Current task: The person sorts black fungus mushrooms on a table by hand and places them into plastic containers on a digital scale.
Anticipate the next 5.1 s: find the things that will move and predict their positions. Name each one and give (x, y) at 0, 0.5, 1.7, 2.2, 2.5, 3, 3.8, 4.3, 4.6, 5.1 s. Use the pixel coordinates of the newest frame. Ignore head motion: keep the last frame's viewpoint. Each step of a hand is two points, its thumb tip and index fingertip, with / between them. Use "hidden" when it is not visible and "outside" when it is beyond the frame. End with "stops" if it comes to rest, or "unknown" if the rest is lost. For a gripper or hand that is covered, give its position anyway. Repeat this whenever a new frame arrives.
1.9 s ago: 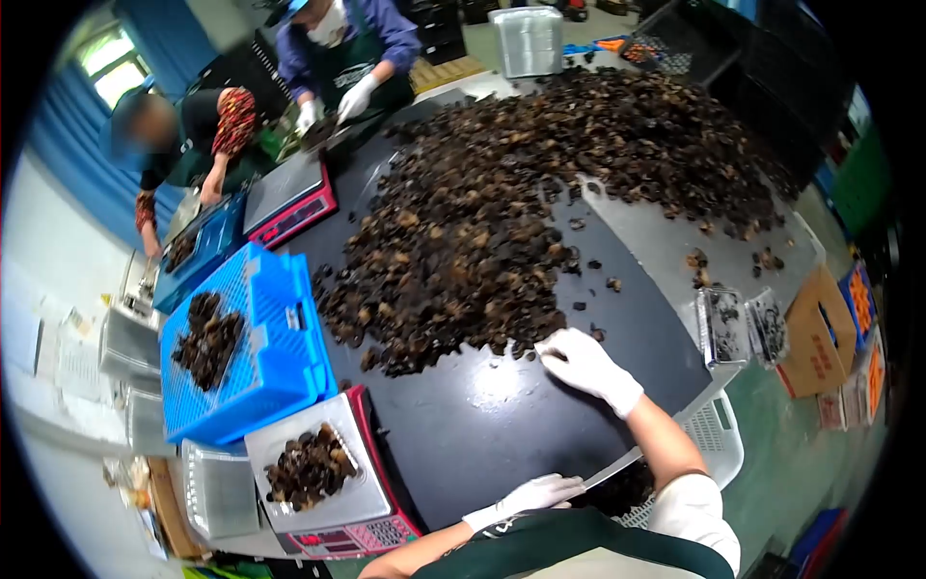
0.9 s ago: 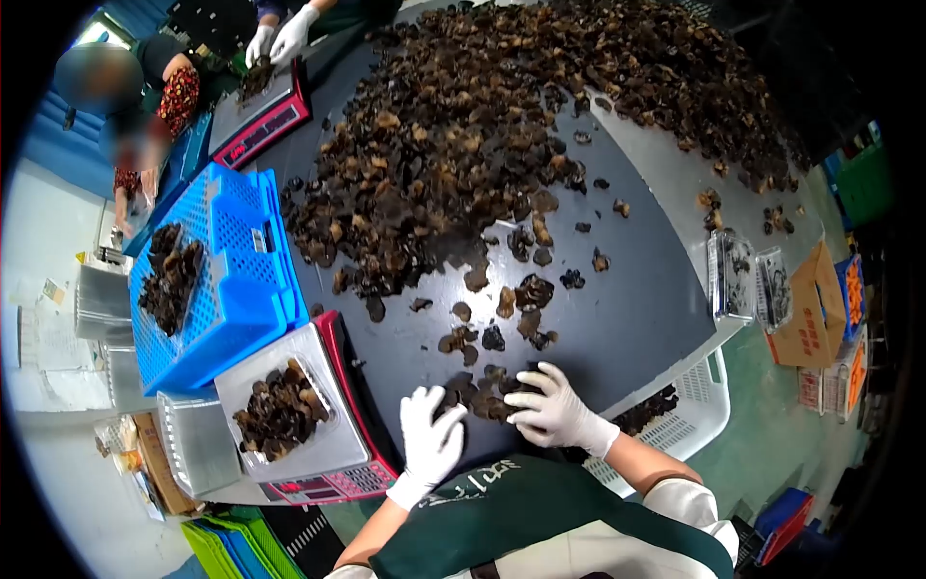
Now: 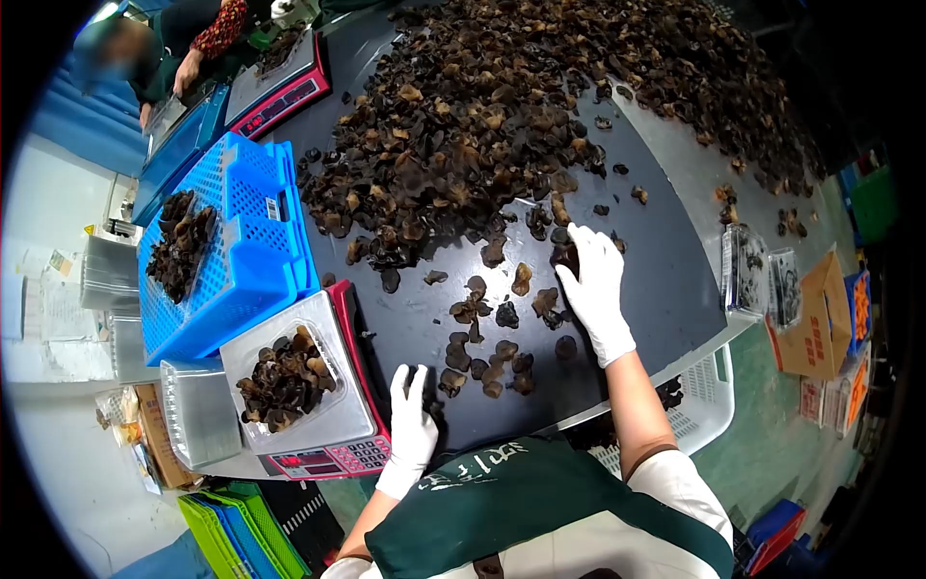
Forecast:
small handful of black fungus: (469, 365) (456, 372) (441, 376) (437, 374) (430, 364) (485, 357) (238, 400) (243, 400) hidden hidden
left hand: (423, 412)/(423, 370) (454, 364)/(458, 339) (434, 377)/(429, 355) (447, 374)/(444, 367) (441, 369)/(424, 345) (493, 354)/(494, 338) (223, 393)/(218, 377) (237, 407)/(228, 386) (312, 417)/(257, 371) (302, 414)/(246, 375)
right hand: (565, 263)/(571, 234) (481, 392)/(476, 380) (465, 379)/(467, 367) (449, 329)/(451, 324) (563, 278)/(549, 295) (588, 311)/(588, 304) (423, 364)/(425, 351) (437, 335)/(434, 311) (299, 415)/(275, 373) (381, 310)/(373, 302)

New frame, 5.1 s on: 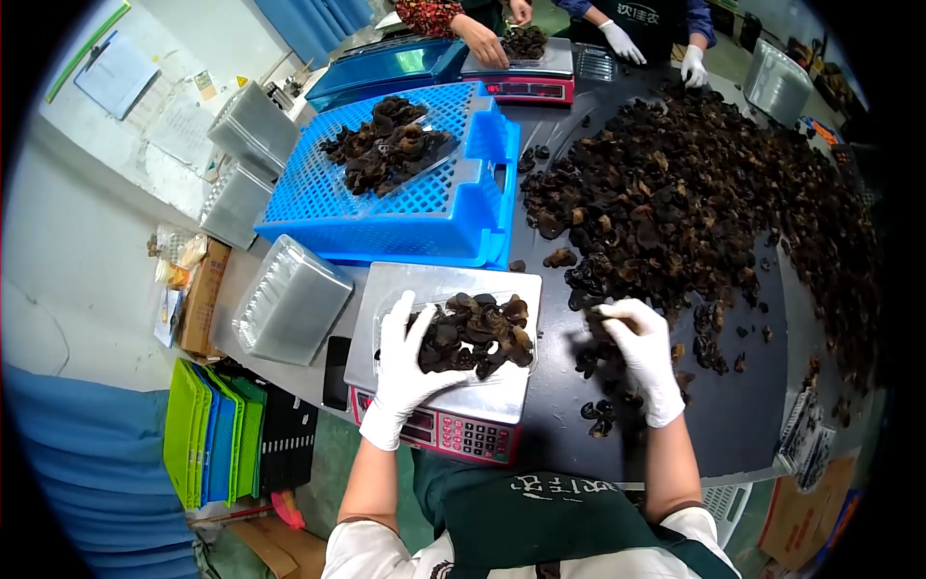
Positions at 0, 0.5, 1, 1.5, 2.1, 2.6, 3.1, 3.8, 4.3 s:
clear plastic tray: (466, 336) (466, 336) (466, 336) (466, 336) (466, 336) (447, 305) (430, 208) (414, 176) (414, 176)
clear plastic tray: hidden hidden hidden hidden hidden hidden hidden (272, 291) (250, 270)
left hand: (467, 374)/(432, 308) (323, 350)/(320, 328) (343, 362)/(337, 342) (361, 365)/(352, 349) (352, 364)/(348, 348) (370, 335)/(371, 317) (367, 253)/(364, 242) (280, 307)/(278, 298) (246, 289)/(247, 292)
right hand: (607, 323)/(604, 313) (561, 361)/(562, 351) (588, 359)/(595, 357) (612, 418)/(609, 403) (543, 365)/(551, 328) (533, 321)/(524, 292) (508, 194)/(500, 179) (589, 274)/(578, 263) (697, 371)/(691, 359)

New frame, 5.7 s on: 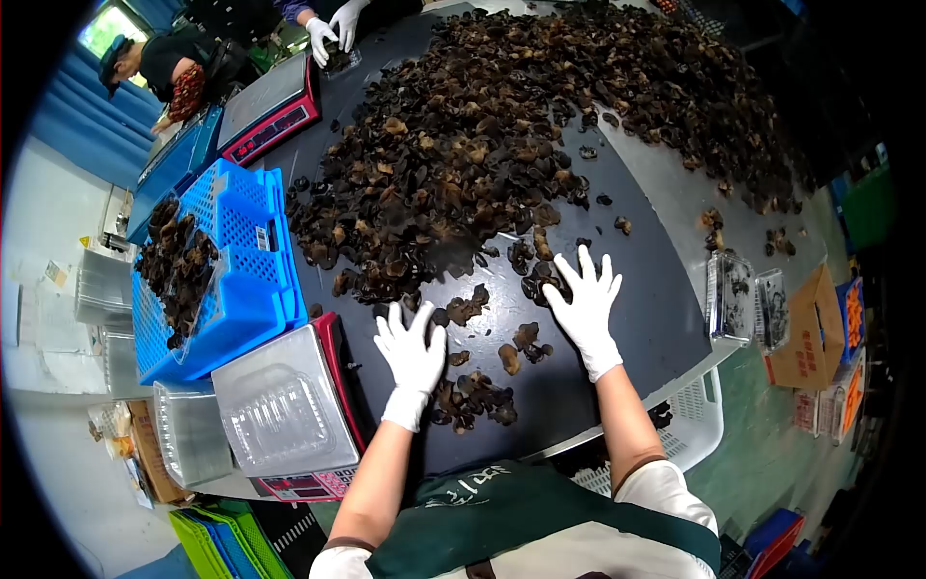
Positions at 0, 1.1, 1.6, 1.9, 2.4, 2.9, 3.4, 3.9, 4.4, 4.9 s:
handful of black fungus: (472, 400) (472, 400) (472, 400) (472, 400) (472, 400) (472, 400) (471, 397) (464, 385) (514, 361) (290, 400)
left hand: (441, 330)/(426, 306) (448, 323)/(453, 315) (434, 411)/(434, 395) (446, 406)/(449, 392) (453, 410)/(446, 405) (521, 447)/(528, 441) (462, 370)/(463, 353) (464, 406)/(454, 387) (318, 417)/(300, 409) (289, 421)/(272, 414)
right hand: (548, 290)/(559, 259) (567, 414)/(565, 409) (501, 385)/(504, 383) (563, 422)/(556, 410) (484, 343)/(484, 338) (580, 386)/(566, 365) (487, 427)/(479, 368) (481, 401)/(474, 391) (513, 329)/(517, 347) (276, 410)/(278, 396)

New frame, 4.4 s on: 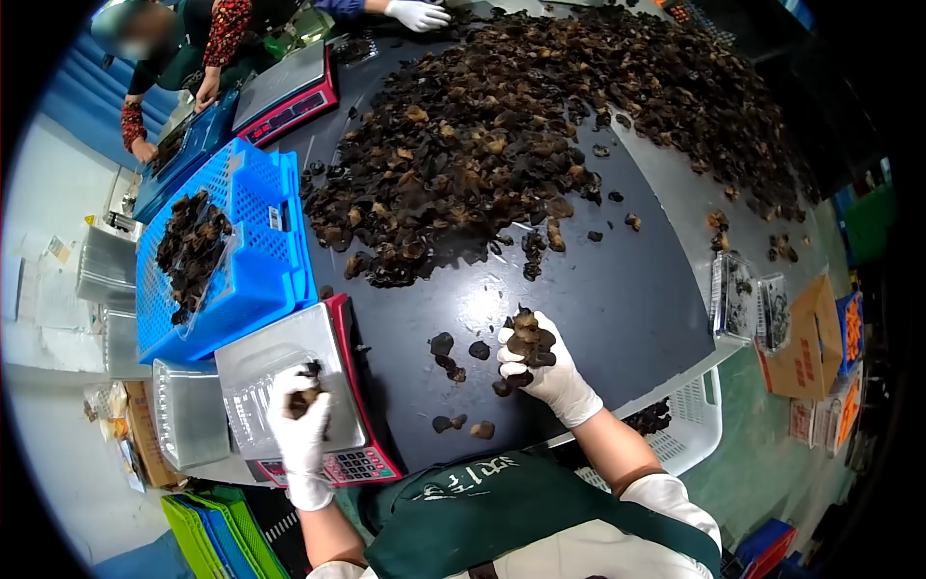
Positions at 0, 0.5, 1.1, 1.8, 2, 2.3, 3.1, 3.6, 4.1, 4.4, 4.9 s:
handful of black fungus: (528, 345) (299, 377) (279, 403) (279, 403) (279, 403) (279, 403) (279, 403) (279, 403) hidden hidden hidden
small bunch of black fungus: hidden (502, 364) (502, 364) (502, 364) (514, 363) (502, 387) (519, 370) (443, 422) (287, 389) (290, 394) hidden
left hand: (328, 395)/(311, 386) (294, 401)/(277, 393) (243, 418)/(225, 403) (452, 438)/(468, 417) (454, 416)/(459, 406) (477, 393)/(482, 383) (471, 383)/(484, 371) (425, 401)/(447, 394) (302, 402)/(278, 379) (449, 374)/(422, 333) (561, 361)/(568, 331)
right hand: (527, 314)/(531, 331) (286, 384)/(289, 371) (402, 361)/(392, 335) (545, 336)/(558, 338) (528, 350)/(523, 338) (498, 393)/(502, 385) (533, 345)/(510, 338) (457, 433)/(454, 370) (422, 384)/(418, 366) (537, 358)/(544, 361) (658, 341)/(660, 345)

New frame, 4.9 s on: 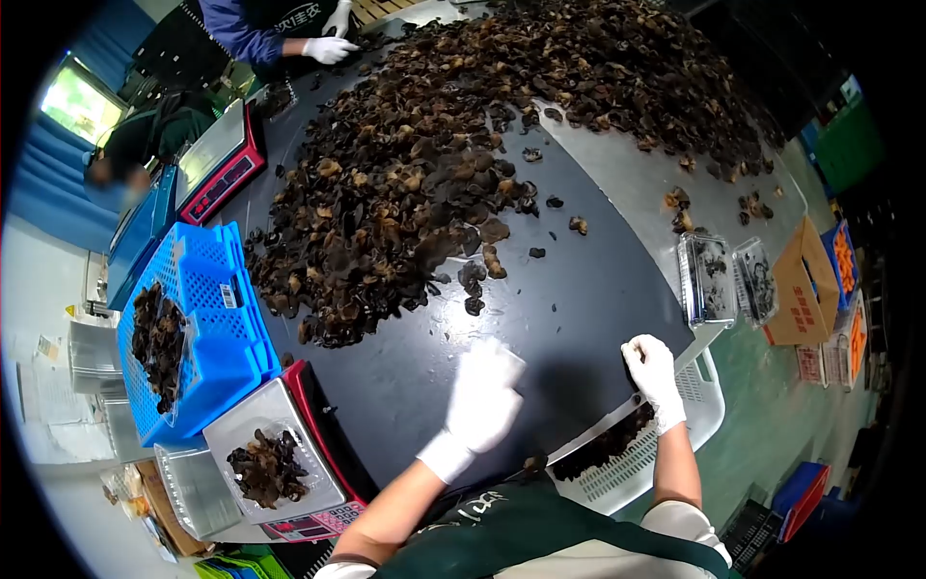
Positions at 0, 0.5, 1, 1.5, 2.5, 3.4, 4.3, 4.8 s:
heap of black fungus: (383, 224) (383, 224) (383, 224) (383, 224) (388, 241) (403, 259) (400, 290) (401, 311)
left hand: (516, 397)/(519, 363) (551, 438)/(567, 416) (333, 347)/(305, 337) (313, 340)/(293, 335) (328, 256)/(330, 238) (274, 255)/(260, 254) (353, 274)/(345, 245) (442, 460)/(436, 429)
right hand: (626, 348)/(631, 351) (577, 317)/(580, 317) (483, 283)/(478, 266) (536, 466)/(525, 467) (402, 181)/(390, 170) (507, 150)/(511, 135) (410, 242)/(405, 208) (449, 433)/(442, 422)

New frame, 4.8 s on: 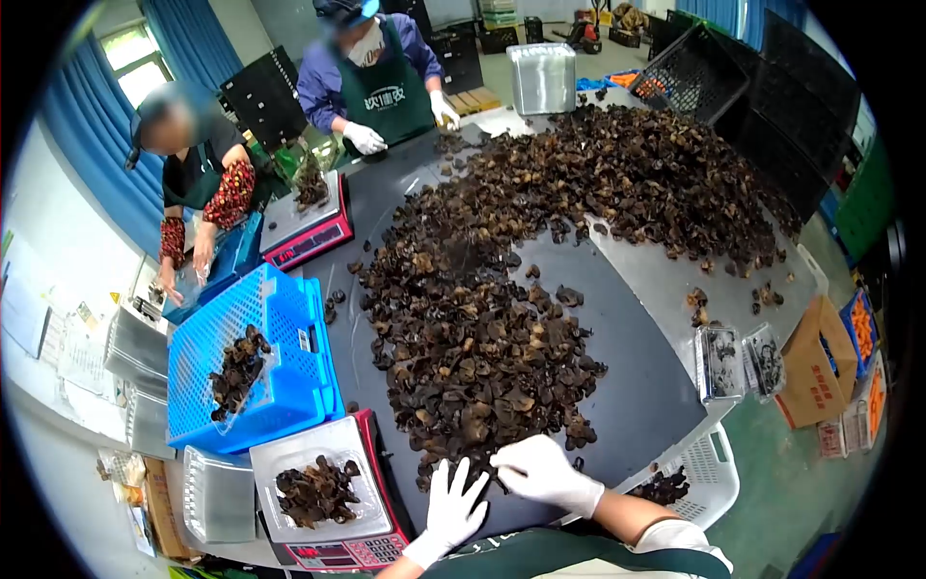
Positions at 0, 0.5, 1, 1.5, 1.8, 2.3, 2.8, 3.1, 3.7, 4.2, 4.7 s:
left hand: (485, 505)/(485, 476) (468, 509)/(461, 485) (464, 468)/(456, 445) (461, 458)/(449, 433) (469, 463)/(457, 441) (454, 473)/(440, 459) (546, 521)/(554, 506) (476, 504)/(473, 478) (455, 521)/(444, 500) (450, 507)/(437, 485) (435, 480)/(423, 457)
right hand: (502, 472)/(497, 464) (506, 344)/(494, 325) (565, 469)/(568, 461) (545, 432)/(549, 429) (578, 473)/(576, 470) (489, 414)/(489, 410) (571, 496)/(566, 492) (503, 501)/(492, 478) (531, 482)/(525, 477) (507, 458)/(502, 445) (580, 490)/(573, 479)

